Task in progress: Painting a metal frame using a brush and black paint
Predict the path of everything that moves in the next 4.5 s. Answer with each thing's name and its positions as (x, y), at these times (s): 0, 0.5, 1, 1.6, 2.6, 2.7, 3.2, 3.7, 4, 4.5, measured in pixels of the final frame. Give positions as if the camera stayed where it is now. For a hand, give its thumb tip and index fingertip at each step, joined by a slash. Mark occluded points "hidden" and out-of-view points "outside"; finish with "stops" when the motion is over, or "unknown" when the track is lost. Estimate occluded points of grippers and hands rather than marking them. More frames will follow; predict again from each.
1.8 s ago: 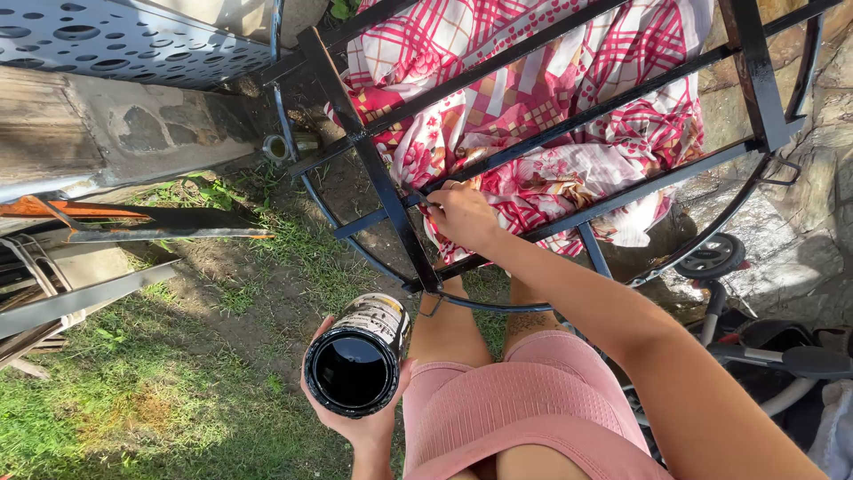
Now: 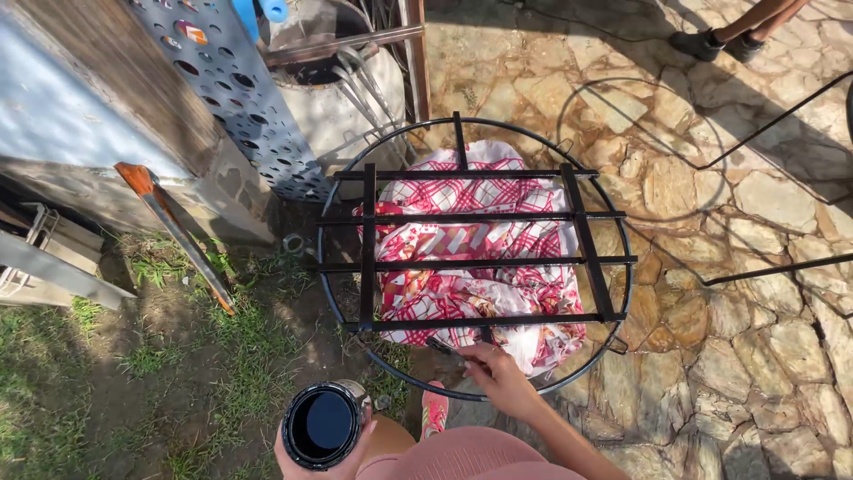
open can of black paint: (325, 424) (327, 464) outside (447, 446) (500, 377) (495, 367) (467, 335) (482, 357) (509, 374) (521, 383)
thin paintbrush: (450, 352) (431, 401) (487, 460) (571, 388) (548, 372) (539, 362) (525, 324) (544, 338) (570, 368) (579, 382)
right hand: (471, 364)/(459, 352) (443, 414)/(426, 395) outside/(488, 456) (601, 411)/(593, 388) (568, 373)/(565, 363) (560, 361)/(556, 352) (546, 318)/(539, 324) (571, 350)/(562, 331) (603, 381)/(594, 373) (606, 389)/(589, 378)

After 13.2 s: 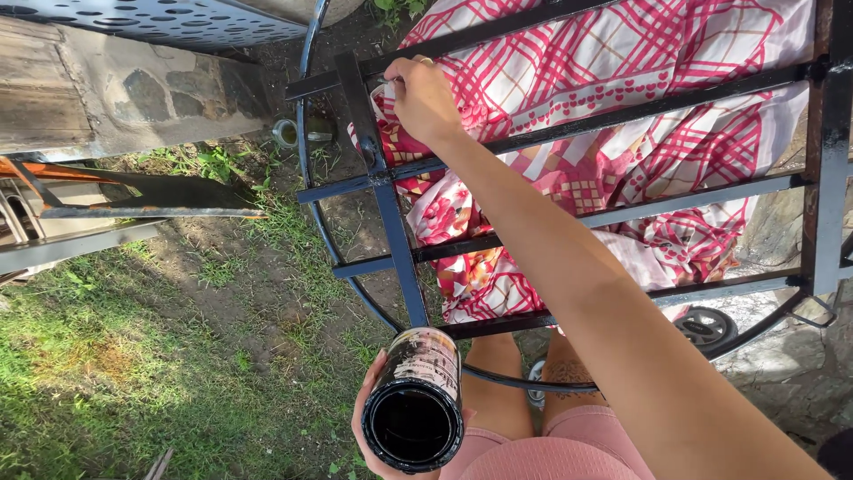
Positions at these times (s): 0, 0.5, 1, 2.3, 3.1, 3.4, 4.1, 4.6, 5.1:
open can of black paint: hidden hidden (416, 404) (401, 444) outside outside outside outside outside
thin paintbrush: (388, 79) (386, 68) (390, 80) (426, 121) (399, 213) (491, 334) hidden hidden hidden
right hand: (404, 84)/(387, 77) (398, 59)/(384, 51) (409, 89)/(391, 77) (441, 123)/(436, 118) (397, 230)/(405, 215) (512, 319)/(492, 320) unknown

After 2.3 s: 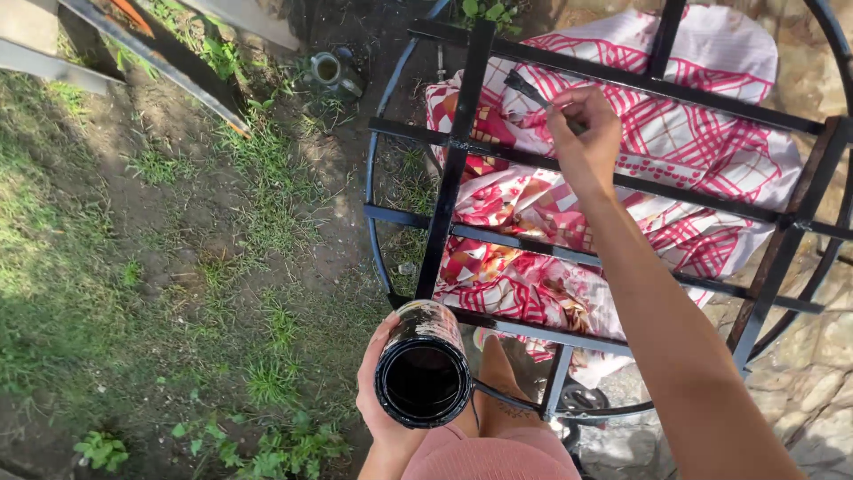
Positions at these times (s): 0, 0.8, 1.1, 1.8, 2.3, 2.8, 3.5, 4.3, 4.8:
open can of black paint: (422, 367) (368, 407) (355, 465) outside outside outside outside outside outside
thin paintbrush: (544, 103) (483, 167) (524, 302) hidden hidden hidden outside outside outside
left hand: (439, 381)/(380, 333) (380, 413)/(327, 380) (379, 464)/(306, 444) outside outside outside outside outside outside
right hand: (555, 110)/(555, 104) (478, 180)/(480, 173) (555, 293)/(535, 290) outside unknown

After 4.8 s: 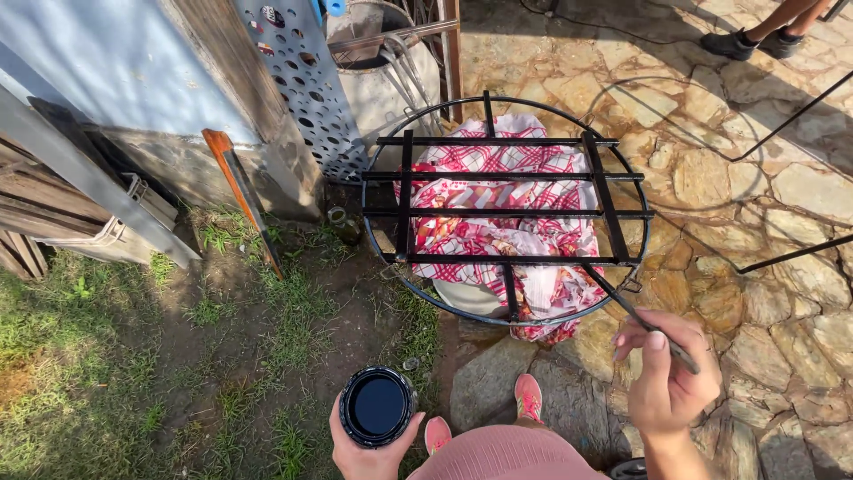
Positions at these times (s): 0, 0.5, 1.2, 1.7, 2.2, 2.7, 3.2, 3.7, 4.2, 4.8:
open can of black paint: (377, 407) (495, 342) (586, 328) (606, 332) (630, 320) (634, 321) (633, 325) (620, 331) (570, 352) (468, 375)
thin paintbrush: (640, 320) (751, 250) (785, 239) (800, 244) (790, 239) (805, 241) (777, 242) (732, 306) (631, 344) (537, 355)
left hand: (419, 412)/(342, 395) (534, 349)/(460, 335) (627, 342)/(545, 316) (644, 348)/(570, 319) (669, 339)/(571, 300) (666, 341)/(598, 300) (664, 344)/(598, 302) (648, 349)/(580, 312) (592, 363)/(530, 332) (490, 395)/(430, 353)
right hand: (662, 334)/(646, 318) (780, 252)/(763, 244) (811, 236)/(792, 236) (829, 238)/(807, 241) (813, 224)/(818, 239) (825, 226)/(832, 238) (797, 226)/(805, 239) (759, 306)/(737, 296) (632, 340)/(622, 340) (559, 348)/(549, 343)

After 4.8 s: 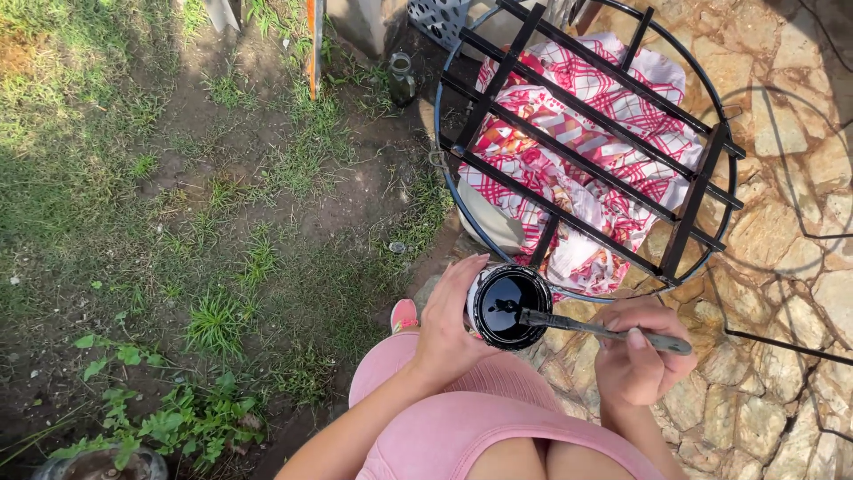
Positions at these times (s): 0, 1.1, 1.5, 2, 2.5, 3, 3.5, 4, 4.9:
open can of black paint: (509, 307) (456, 263) (475, 203) (454, 143) (379, 53) (304, 53) (299, 65) (286, 64) (280, 66)
thin paintbrush: (600, 331) (513, 244) (526, 167) (504, 105) (496, 58) (469, 114) (457, 105) (468, 121) (484, 113)
left hand: (520, 336)/(483, 265) (471, 289)/(430, 228) (489, 229)/(449, 172) (454, 183)/(434, 111) (380, 81)/(364, 23) (308, 61)/(287, 38) (300, 72)/(282, 53) (285, 71)/(269, 55) (280, 76)/(264, 54)
right hand: (633, 338)/(619, 326) (540, 225)/(526, 242) (540, 137)/(538, 155) (520, 75)/(514, 92) (518, 21)/(507, 36) (464, 103)/(478, 104) (450, 105)/(462, 106) (457, 111)/(475, 114) (471, 105)/(488, 107)

